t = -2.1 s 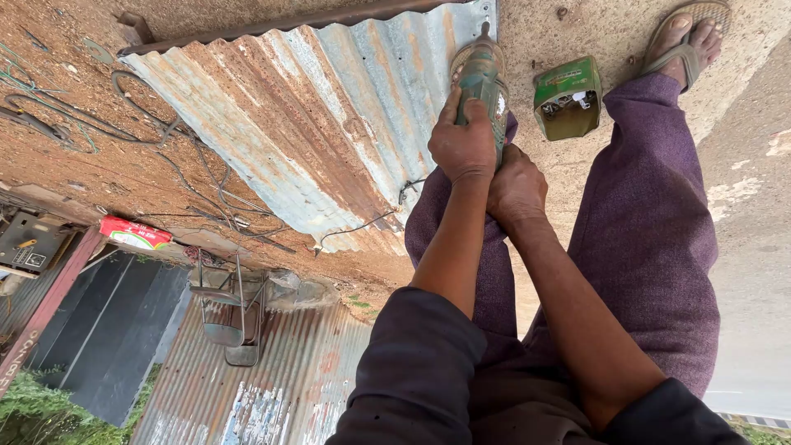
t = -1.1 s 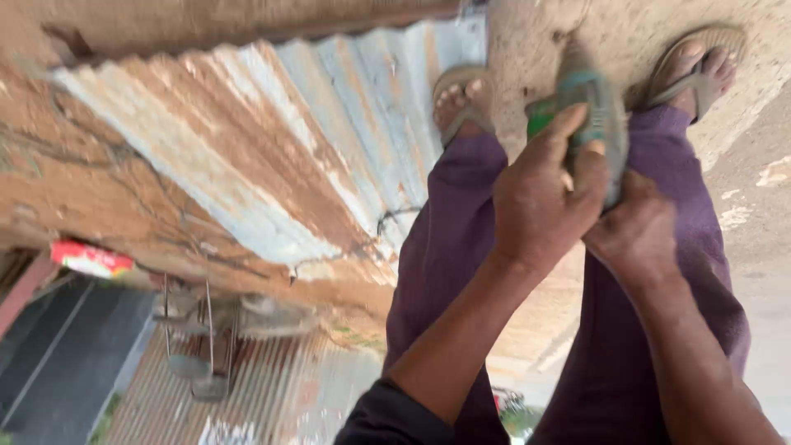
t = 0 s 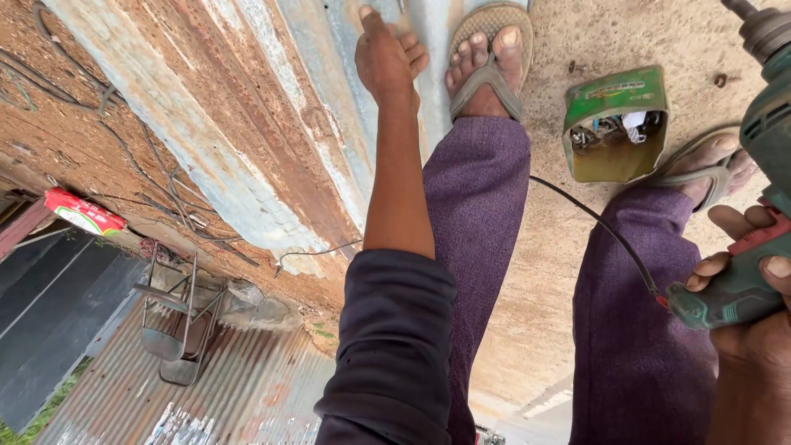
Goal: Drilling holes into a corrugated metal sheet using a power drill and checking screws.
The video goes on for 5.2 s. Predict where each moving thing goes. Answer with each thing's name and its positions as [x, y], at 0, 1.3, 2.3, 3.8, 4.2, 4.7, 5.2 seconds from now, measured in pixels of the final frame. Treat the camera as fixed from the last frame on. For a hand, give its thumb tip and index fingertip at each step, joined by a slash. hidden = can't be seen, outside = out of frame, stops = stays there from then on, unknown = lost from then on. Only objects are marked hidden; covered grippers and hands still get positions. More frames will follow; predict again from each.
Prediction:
teal corded power drill: [764, 173] outside outside outside outside outside outside
silver screw with washer: hidden [770, 195] outside [556, 61] stops
left hand: [369, 12]/[401, 22] [731, 184]/[788, 183] outside [596, 155]/[601, 146] [597, 119]/[593, 120] [593, 126]/[592, 120] [665, 177]/[658, 171]
right hand: [764, 272]/[750, 240] outside outside outside outside outside outside

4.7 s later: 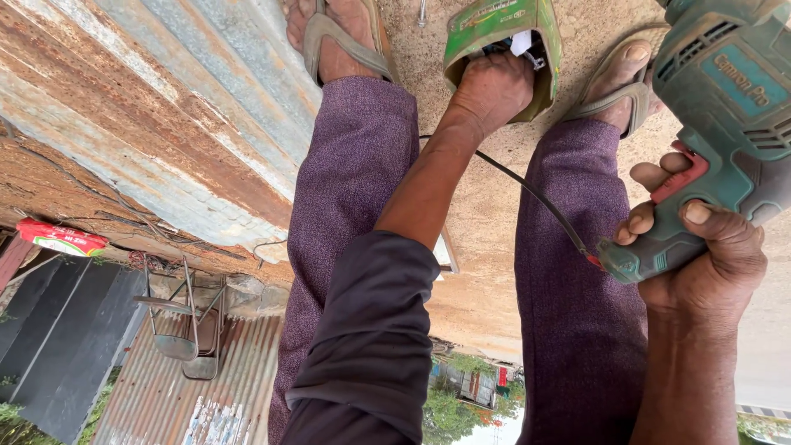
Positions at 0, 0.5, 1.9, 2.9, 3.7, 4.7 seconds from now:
teal corded power drill: [723, 111] [731, 113] [661, 80] [482, 118] [387, 83] [353, 72]
left hand: [504, 75]/[502, 69] [532, 123]/[522, 117] outside outside outside outside
right hand: [680, 205]/[683, 154] [685, 203]/[690, 149] [620, 213]/[642, 168] [484, 247]/[475, 244] [387, 199]/[427, 135] [363, 204]/[409, 140]

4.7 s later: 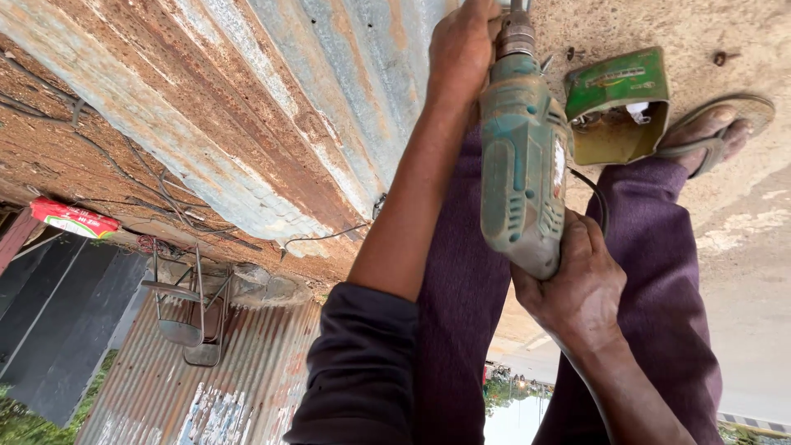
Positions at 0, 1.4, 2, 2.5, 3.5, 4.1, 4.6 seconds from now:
teal corded power drill: [523, 161] [508, 94] [503, 95] [507, 91] [500, 93] stops
left hand: outside/[503, 23] [518, 116]/[477, 82] [514, 110]/[477, 76] [521, 111]/[477, 80] [511, 113]/[470, 83] stops
right hand: [521, 256]/[567, 214] [487, 220]/[539, 187] [490, 222]/[539, 184] [490, 223]/[543, 189] [491, 228]/[543, 181] stops

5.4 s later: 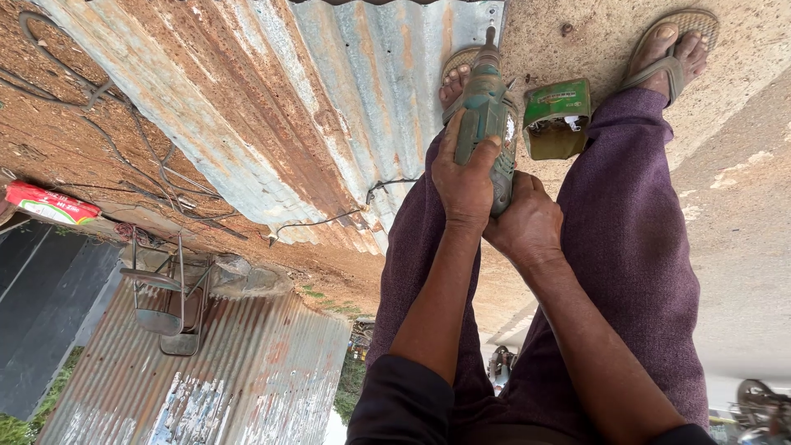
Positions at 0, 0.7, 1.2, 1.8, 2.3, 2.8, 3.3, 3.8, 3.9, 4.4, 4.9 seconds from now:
teal corded power drill: [487, 119] [480, 133] [487, 139] [529, 153] [490, 144] [487, 137] [489, 135] [487, 136] [487, 136] [485, 133] [485, 130]
left hand: [493, 140]/[465, 112] [470, 145]/[465, 119] [491, 167]/[467, 137] [502, 191]/[494, 134] [489, 173]/[466, 138] [490, 163]/[467, 131] [491, 159]/[466, 129] [491, 163]/[465, 133] [490, 164]/[465, 134] [490, 159]/[463, 131] [486, 157]/[463, 128]
right hand: [477, 214]/[515, 185] [497, 220]/[523, 195] [492, 229]/[524, 186] [547, 189]/[528, 199] [512, 217]/[518, 181] [487, 233]/[521, 184] [487, 228]/[521, 182] [487, 229]/[522, 185] [486, 229]/[522, 185] [486, 228]/[522, 185] [488, 224]/[522, 178]

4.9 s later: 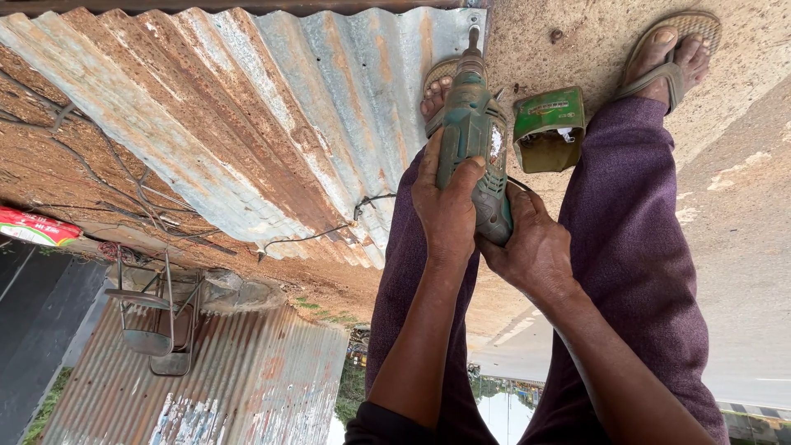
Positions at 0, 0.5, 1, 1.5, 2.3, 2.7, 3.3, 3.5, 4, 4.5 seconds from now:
teal corded power drill: [472, 133] [478, 132] [471, 148] [684, 123] [748, 148] [668, 158] [523, 202] [511, 204] [502, 204] [491, 201]
rusty brown screw: [556, 35] [556, 35] [556, 35] [556, 35] [556, 35] [529, 34] [447, 66] [438, 69] [431, 73] [442, 73]
left hand: [475, 164]/[448, 132] [485, 158]/[452, 125] [476, 180]/[442, 143] [492, 37]/[477, 5] [557, 60]/[548, 33] [546, 38]/[531, 15] [432, 61]/[461, 64] [421, 68]/[450, 69] [413, 70]/[437, 73] [427, 65]/[449, 69]
right hand: [480, 238]/[516, 185] [482, 234]/[514, 200] [485, 253]/[519, 204] [627, 222]/[652, 212] [686, 233]/[707, 211] [639, 260]/[664, 254] [536, 296]/[565, 241] [525, 296]/[554, 242] [515, 292]/[536, 251] [510, 283]/[530, 233]

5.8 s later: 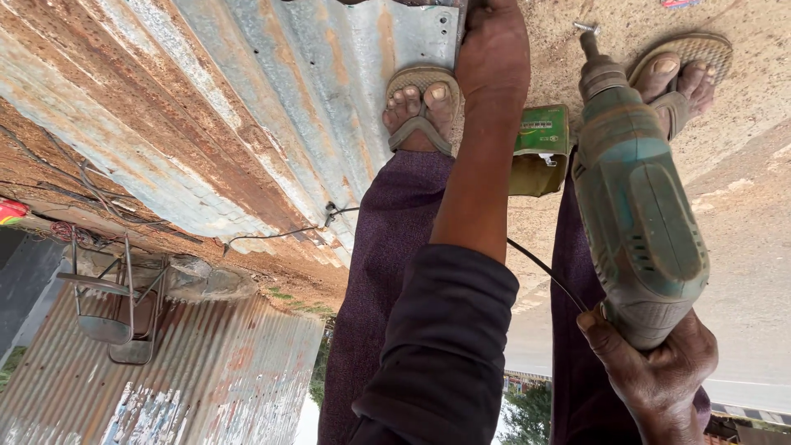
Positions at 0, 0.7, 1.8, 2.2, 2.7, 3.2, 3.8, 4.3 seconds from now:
teal corded power drill: [637, 204] [528, 243] [477, 213] [481, 212] [477, 201] [485, 199] [475, 196] [463, 198]
left hand: [500, 17]/outside [437, 49]/[479, 56] [442, 48]/[471, 60] [442, 46]/[470, 59] [440, 40]/[467, 55] [439, 41]/[467, 54] [433, 44]/[461, 57] [465, 109]/[474, 108]
right hand: [590, 315]/[623, 300] [551, 343]/[583, 285] [481, 299]/[516, 247] [484, 303]/[517, 245] [488, 301]/[517, 255] [484, 295]/[508, 264] [480, 291]/[506, 269] [455, 303]/[501, 240]

